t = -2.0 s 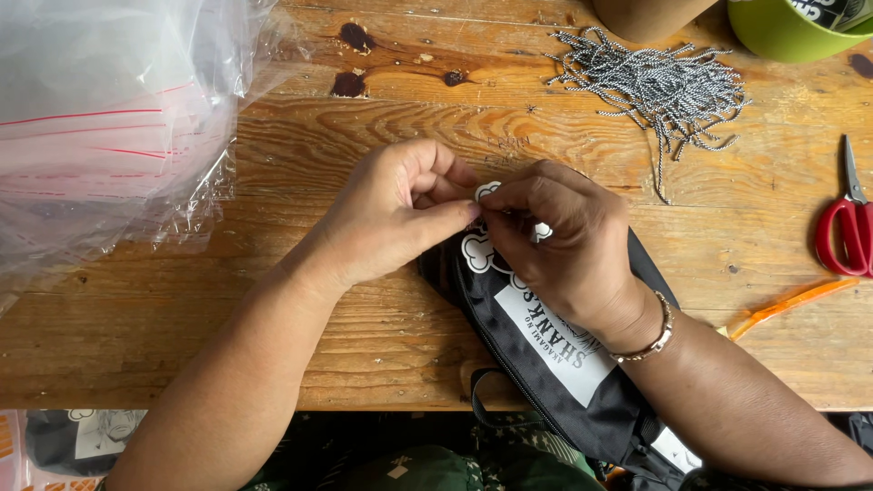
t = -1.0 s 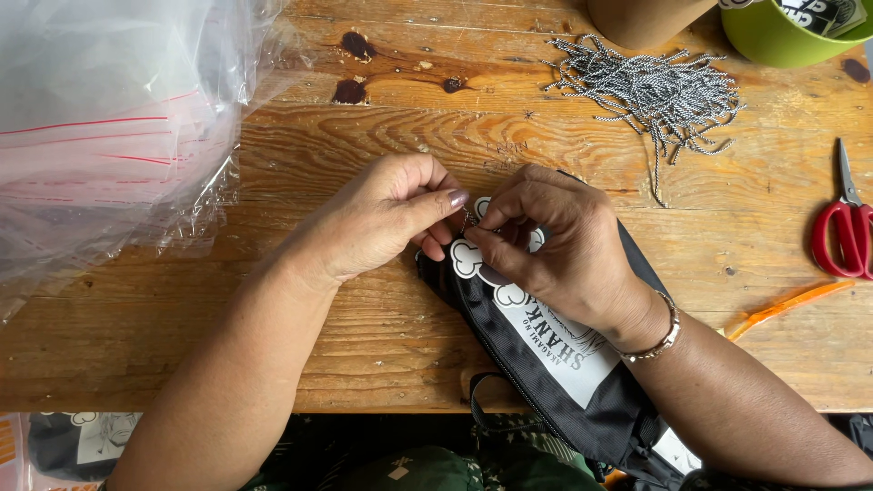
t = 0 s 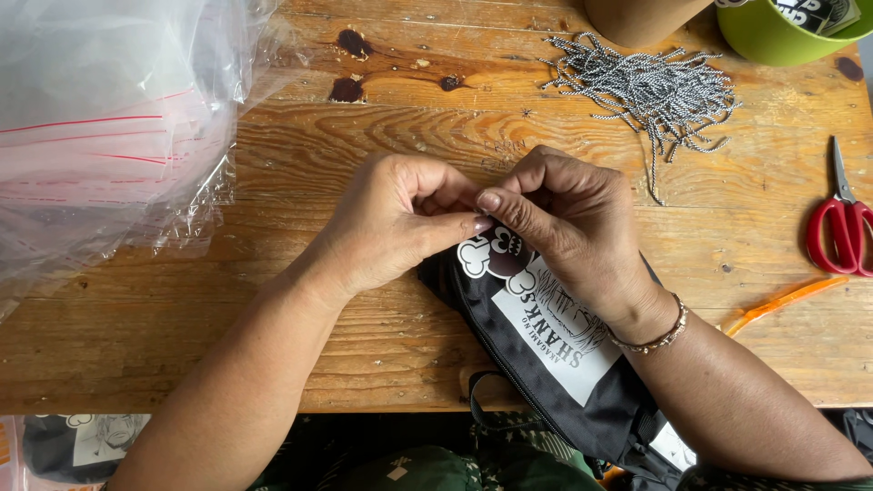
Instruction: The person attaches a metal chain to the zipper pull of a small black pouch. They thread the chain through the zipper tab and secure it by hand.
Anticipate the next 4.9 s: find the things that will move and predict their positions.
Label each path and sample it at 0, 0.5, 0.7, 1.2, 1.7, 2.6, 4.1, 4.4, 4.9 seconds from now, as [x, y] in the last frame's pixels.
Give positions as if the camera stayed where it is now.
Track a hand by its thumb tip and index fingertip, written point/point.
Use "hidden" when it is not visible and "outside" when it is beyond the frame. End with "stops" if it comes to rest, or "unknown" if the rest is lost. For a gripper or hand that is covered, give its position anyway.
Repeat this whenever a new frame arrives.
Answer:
short black-and-white chain cord: [484, 211] [478, 194] [483, 195] [481, 192] [485, 194] [483, 192] [481, 189] [492, 200] [479, 209]
left hand: [494, 223]/[492, 219] [483, 199]/[478, 211] [487, 201]/[483, 206] [482, 228]/[475, 190] [485, 216]/[471, 216] [490, 210]/[478, 202] [474, 200]/[433, 82] [491, 208]/[494, 190] [473, 177]/[481, 157]
right hand: [486, 198]/[496, 214] [473, 216]/[476, 210] [478, 216]/[479, 213] [483, 199]/[484, 205] [487, 202]/[494, 202] [480, 220]/[486, 197] [494, 205]/[497, 187] [504, 210]/[503, 206] [486, 206]/[494, 202]

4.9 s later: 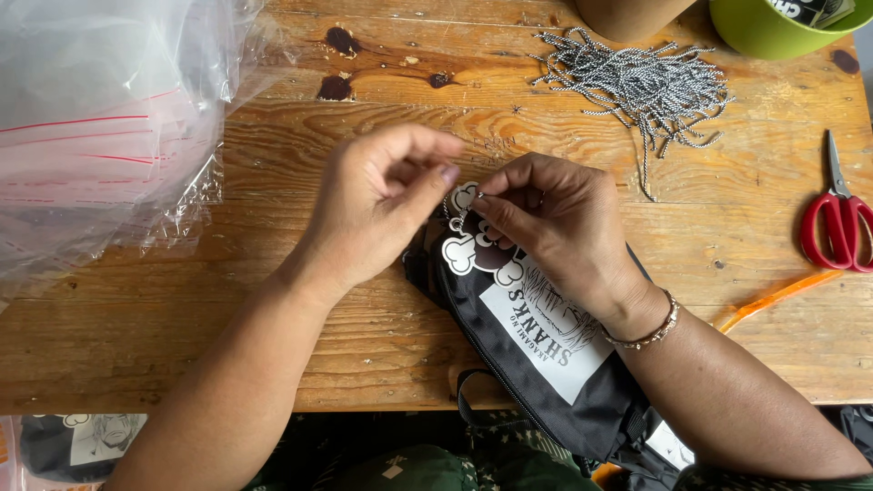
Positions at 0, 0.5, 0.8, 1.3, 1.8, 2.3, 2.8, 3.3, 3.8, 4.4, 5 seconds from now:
black pouch with white label: [551, 338] [547, 337] [549, 337] [553, 339] [552, 335] [551, 335] [558, 333] [574, 329] [570, 332] stops
skull and crossbones tag: [486, 241] [483, 245] [486, 244] [491, 240] [490, 248] [481, 259] [492, 247] [524, 230] [509, 249] [504, 251] [511, 255]
short black-and-white chain cord: [465, 206] [465, 204] [460, 203] [472, 182] [479, 196] [468, 218] [494, 204] [518, 188] [506, 186] [493, 179] [505, 191]
left hand: [457, 173]/[464, 154] [462, 213]/[439, 234] [452, 205]/[448, 204] [472, 188]/[441, 228] [483, 212]/[472, 247] [480, 227]/[467, 255] [482, 221]/[485, 194] [501, 194]/[503, 201] [495, 210]/[494, 214] [495, 194]/[501, 190] [505, 202]/[502, 202]
right hand: [472, 203]/[480, 199] [469, 208]/[478, 201] [468, 210]/[477, 204] [480, 201]/[482, 188] [487, 193]/[492, 195] [484, 231]/[453, 197] [519, 200]/[520, 194] [545, 169]/[540, 155] [529, 168]/[531, 164] [504, 191]/[515, 184] [512, 201]/[523, 194]

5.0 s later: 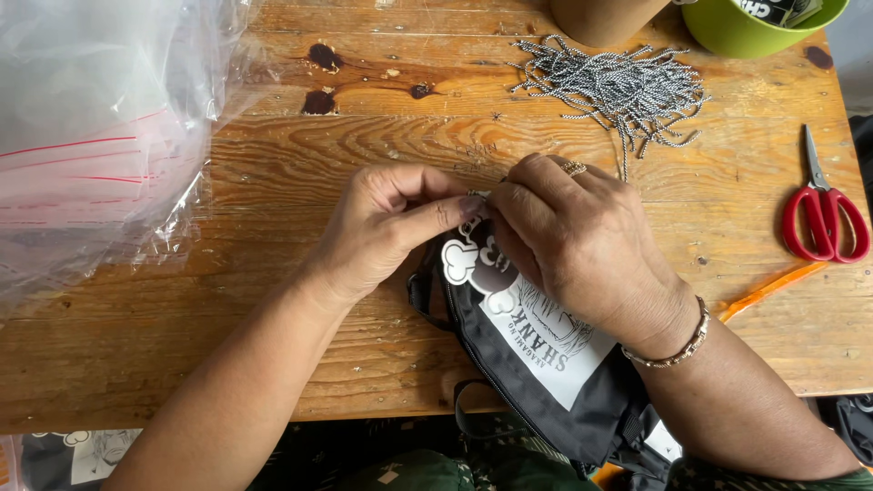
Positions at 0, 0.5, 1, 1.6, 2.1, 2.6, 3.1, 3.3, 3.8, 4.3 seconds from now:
skull and crossbones tag: [488, 259] [488, 259] [489, 257] [488, 260] [483, 253] [468, 276] [471, 278] [471, 277] [471, 275] [470, 289]
short black-and-white chain cord: [480, 196] [486, 183] [481, 176] [480, 174] [474, 174] [472, 214] [478, 216] [479, 211] [473, 217] [483, 210]
left hand: [480, 208]/[478, 208] [491, 209]/[477, 217] [480, 209]/[479, 210] [474, 208]/[468, 207] [471, 201]/[470, 211] [477, 229]/[452, 251] [481, 238]/[471, 242] [481, 230]/[474, 237] [472, 206]/[480, 214] [483, 246]/[480, 246]
right hand: [486, 206]/[497, 199] [517, 152]/[516, 148] [488, 187]/[493, 194] [483, 187]/[488, 204] [479, 194]/[484, 195] [492, 211]/[455, 187] [486, 206]/[492, 201] [487, 200]/[495, 201] [488, 234]/[490, 232] [501, 194]/[506, 197]

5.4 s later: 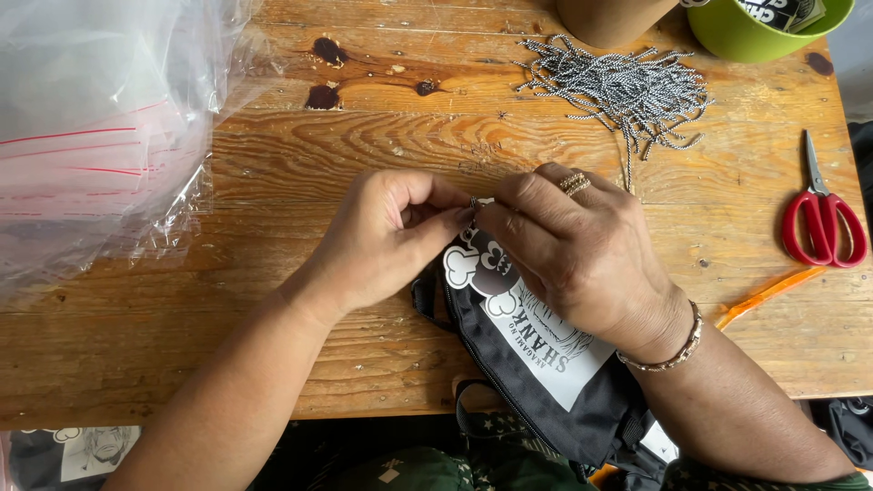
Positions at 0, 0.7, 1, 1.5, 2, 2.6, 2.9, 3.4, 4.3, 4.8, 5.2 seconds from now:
skull and crossbones tag: [490, 262] [475, 274] [474, 275] [475, 276] [474, 278] [471, 285] [470, 284] [469, 285] [479, 272] [481, 260] [480, 262]
short black-and-white chain cord: [480, 203] [461, 232] [460, 232] hidden hidden hidden hidden hidden [471, 219] [477, 212] [480, 215]
left hand: [476, 217]/[482, 220] [446, 234]/[460, 240] [443, 240]/[462, 240] [453, 252]/[458, 243] [450, 250]/[458, 246] [449, 261]/[463, 255] [447, 260]/[461, 254] [450, 258]/[461, 257] [473, 232]/[471, 226] [471, 214]/[464, 221] [473, 211]/[469, 220]
right hand: [486, 224]/[480, 212] [472, 242]/[452, 217] [460, 257]/[450, 220] [473, 244]/[461, 227] [467, 245]/[463, 229] [463, 251]/[465, 249] [466, 251]/[456, 238] [461, 247]/[463, 245] [477, 223]/[486, 226] [476, 212]/[501, 233] [482, 212]/[489, 228]

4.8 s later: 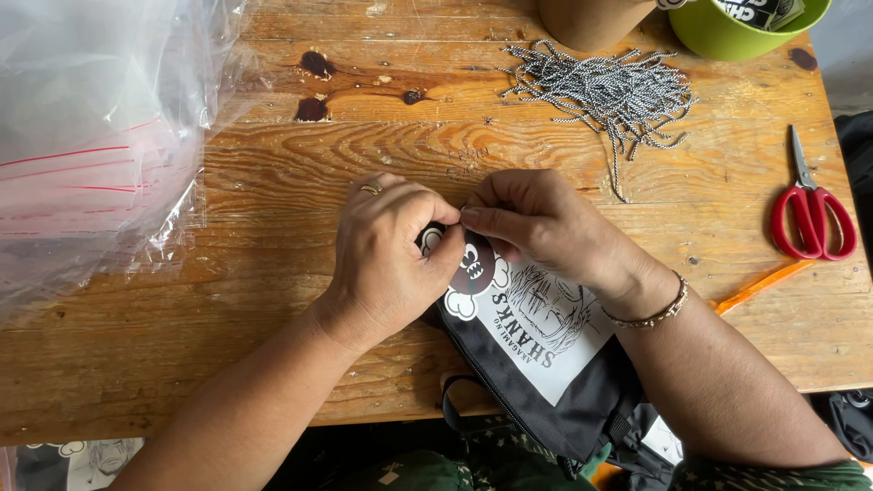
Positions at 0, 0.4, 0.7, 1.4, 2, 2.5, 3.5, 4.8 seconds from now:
skull and crossbones tag: [467, 265] [466, 267] [463, 263] [462, 264] [444, 280] [442, 281] [450, 276] [450, 268]
short black-and-white chain cord: [461, 217] [464, 220] [465, 220] [451, 215] [446, 226] hidden hidden [446, 195]
left hand: [455, 220]/[448, 226] [456, 216]/[452, 226] [460, 212]/[463, 215] [449, 216]/[447, 213] [441, 228]/[416, 142] [446, 232]/[423, 139] [461, 218]/[457, 227] [440, 204]/[436, 201]
right hand: [461, 217]/[486, 237] [467, 216]/[475, 232] [465, 210]/[482, 231] [449, 219]/[453, 217] [450, 214]/[447, 213] [450, 217]/[452, 215] [457, 211]/[476, 229] [456, 213]/[456, 199]

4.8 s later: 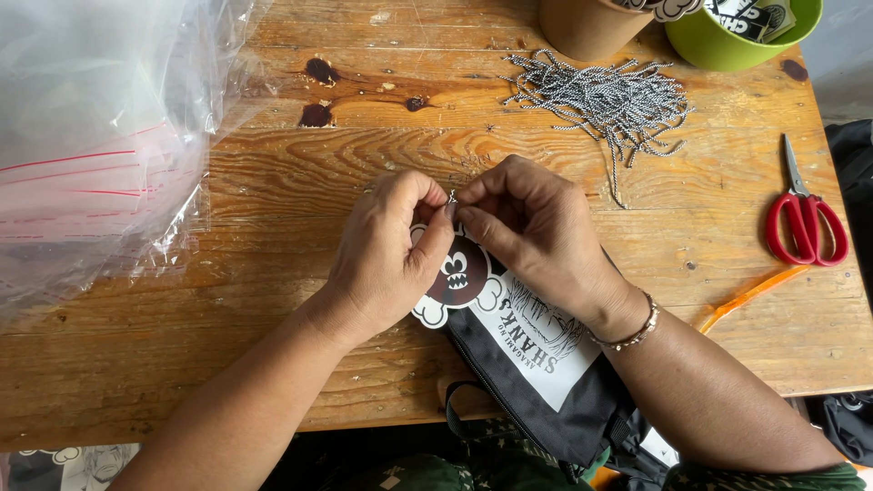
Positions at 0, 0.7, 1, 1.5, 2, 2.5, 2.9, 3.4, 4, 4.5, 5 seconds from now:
short black-and-white chain cord: [452, 200] [460, 195] [470, 203] [465, 203] [463, 203] [462, 210] [461, 211] [457, 212] [461, 205] [459, 199] [462, 209]
left hand: [446, 209]/[441, 207] [457, 206]/[454, 205] [467, 212]/[466, 211] [465, 212]/[456, 215] [462, 211]/[458, 214] [456, 216]/[455, 218] [462, 216]/[452, 208] [455, 215]/[455, 218] [457, 210]/[455, 219] [455, 206]/[449, 209] [457, 209]/[452, 225]
right hand: [461, 218]/[461, 205] [469, 202]/[465, 190] [477, 197]/[469, 161] [475, 206]/[469, 206] [472, 205]/[475, 207] [471, 204]/[474, 216] [472, 202]/[472, 213] [471, 202]/[478, 212] [470, 203]/[479, 212] [468, 204]/[467, 208] [470, 211]/[472, 219]

